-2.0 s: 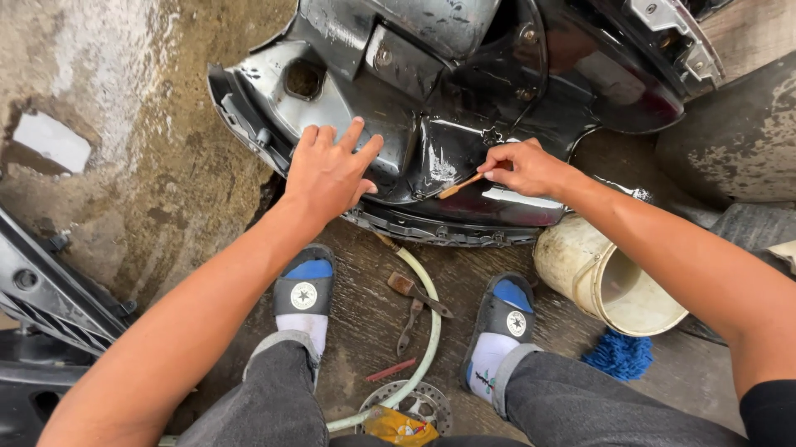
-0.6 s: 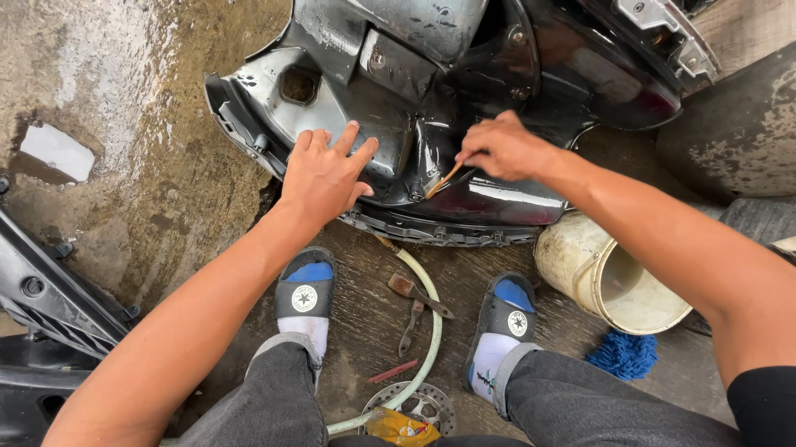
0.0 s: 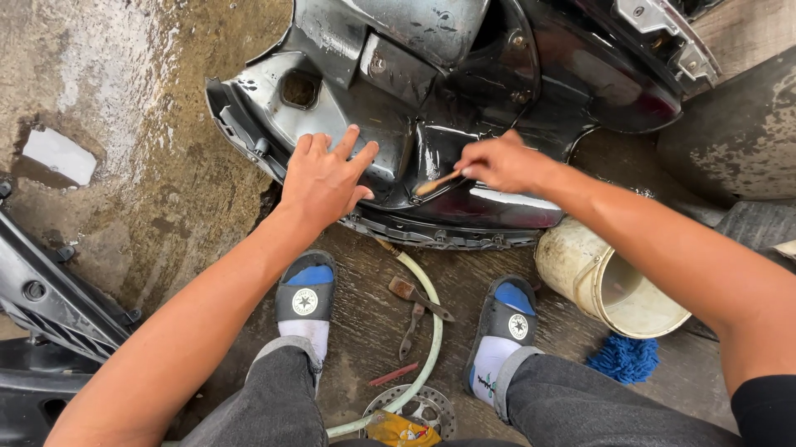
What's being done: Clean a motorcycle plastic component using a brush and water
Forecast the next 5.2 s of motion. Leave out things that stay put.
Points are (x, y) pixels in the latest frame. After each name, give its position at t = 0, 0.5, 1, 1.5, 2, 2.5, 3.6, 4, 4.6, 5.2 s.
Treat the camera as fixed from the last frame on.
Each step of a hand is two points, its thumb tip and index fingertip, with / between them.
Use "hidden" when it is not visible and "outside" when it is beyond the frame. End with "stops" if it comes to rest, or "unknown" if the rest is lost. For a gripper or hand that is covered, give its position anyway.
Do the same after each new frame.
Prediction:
orange toothbrush: (449, 178) (450, 167) (451, 160) (453, 162) (453, 178) (443, 191) (447, 203) (461, 200) (426, 200) (422, 146)
right hand: (465, 177)/(461, 173) (471, 164)/(469, 162) (474, 155)/(473, 155) (473, 156)/(472, 156) (470, 172)/(468, 167) (459, 184)/(456, 181) (465, 202)/(473, 202) (476, 198)/(485, 199) (447, 196)/(455, 197) (438, 134)/(441, 135)

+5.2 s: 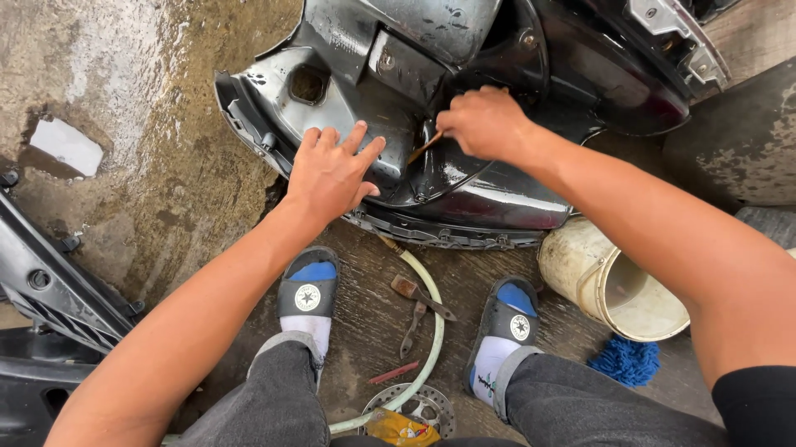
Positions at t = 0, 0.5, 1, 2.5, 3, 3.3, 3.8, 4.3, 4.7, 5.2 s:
orange toothbrush: (430, 143) (447, 125) (450, 125) (422, 173) (420, 176) (431, 195) (418, 190) (423, 170) (442, 134) (471, 119)
right hand: (446, 131)/(450, 131) (470, 117)/(470, 116) (471, 122)/(474, 122) (438, 162)/(433, 167) (433, 166)/(432, 170) (448, 185)/(446, 185) (434, 181)/(435, 181) (439, 161)/(436, 166) (461, 132)/(460, 134) (491, 134)/(482, 125)

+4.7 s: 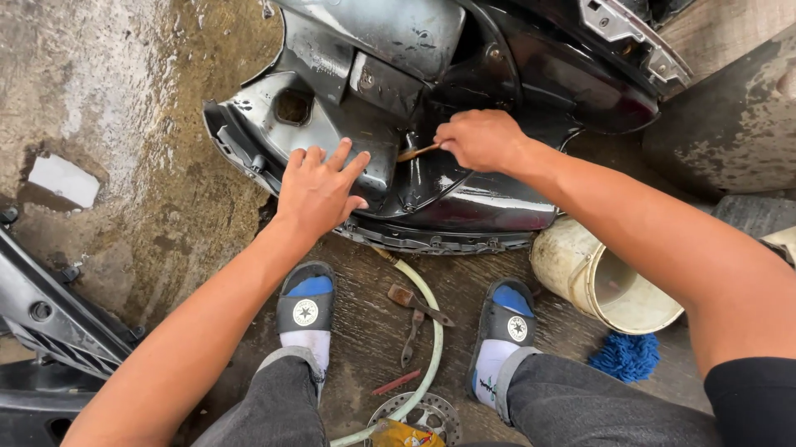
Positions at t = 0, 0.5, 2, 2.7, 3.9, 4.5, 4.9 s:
orange toothbrush: (428, 149) (455, 133) (489, 157) (507, 170) (494, 144) (501, 140) (501, 135)
right hand: (445, 146)/(445, 147) (474, 146)/(465, 138) (492, 175)/(491, 176) (515, 184)/(515, 183) (507, 148)/(504, 145) (522, 140)/(523, 145) (518, 141)/(519, 145)

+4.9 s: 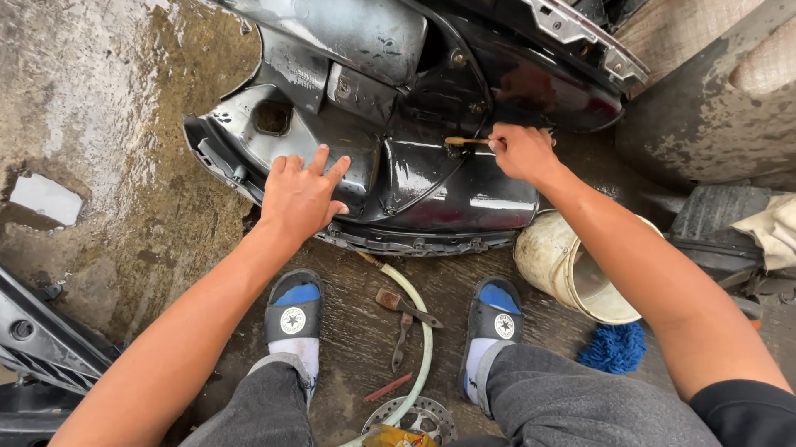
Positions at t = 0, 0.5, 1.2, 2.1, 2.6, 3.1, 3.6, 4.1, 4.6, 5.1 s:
orange toothbrush: (478, 142) (493, 161) (492, 153) (477, 176) (443, 201) (454, 194) (458, 186) (469, 173) (458, 190) (479, 190)
right hand: (494, 147)/(496, 150) (506, 165)/(505, 164) (506, 155)/(504, 153) (496, 185)/(486, 181) (446, 197)/(441, 199) (460, 187)/(453, 191) (462, 180)/(456, 185) (470, 169)/(466, 173) (460, 185)/(453, 191) (481, 186)/(472, 193)

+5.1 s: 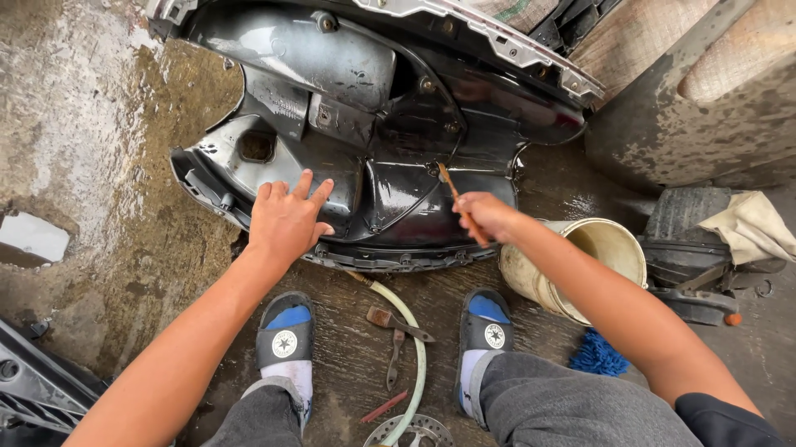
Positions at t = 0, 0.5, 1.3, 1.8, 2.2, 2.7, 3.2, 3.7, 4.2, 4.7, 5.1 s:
orange toothbrush: (460, 204) (459, 161) (451, 172) (456, 174) (455, 172) (455, 166) (465, 165) (463, 166) (462, 165) (456, 159) (447, 187)
right hand: (462, 199)/(454, 206) (476, 164)/(468, 168) (466, 171)/(466, 178) (471, 175)/(468, 179) (469, 174)/(466, 177) (470, 169)/(467, 173) (482, 166)/(476, 174) (478, 169)/(473, 179) (476, 170)/(469, 180) (469, 159)/(468, 168) (462, 184)/(459, 192)

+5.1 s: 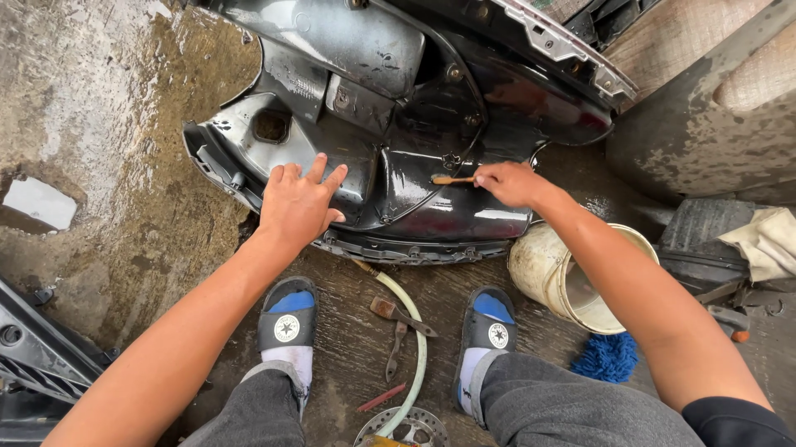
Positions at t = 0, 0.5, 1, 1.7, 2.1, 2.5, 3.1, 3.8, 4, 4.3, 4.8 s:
orange toothbrush: (464, 180) (489, 176) (461, 187) (491, 161) (451, 192) (459, 194) (415, 221) (451, 228) (411, 212) (405, 190) (390, 189)
left hand: (338, 216)/(343, 168) (339, 214)/(343, 167) (336, 213)/(342, 165) (338, 212)/(344, 164) (337, 213)/(342, 166) (337, 213)/(342, 165) (339, 213)/(340, 166) (250, 206)/(220, 195) (272, 196)/(244, 175) (333, 222)/(334, 177) (335, 201)/(338, 162)
right hand: (480, 178)/(475, 186) (503, 173)/(500, 180) (475, 181)/(475, 186) (507, 156)/(510, 161) (467, 189)/(477, 190) (471, 192)/(479, 193) (431, 219)/(439, 216) (473, 222)/(483, 215) (432, 203)/(444, 196) (418, 182)/(432, 180) (395, 207)/(393, 190)

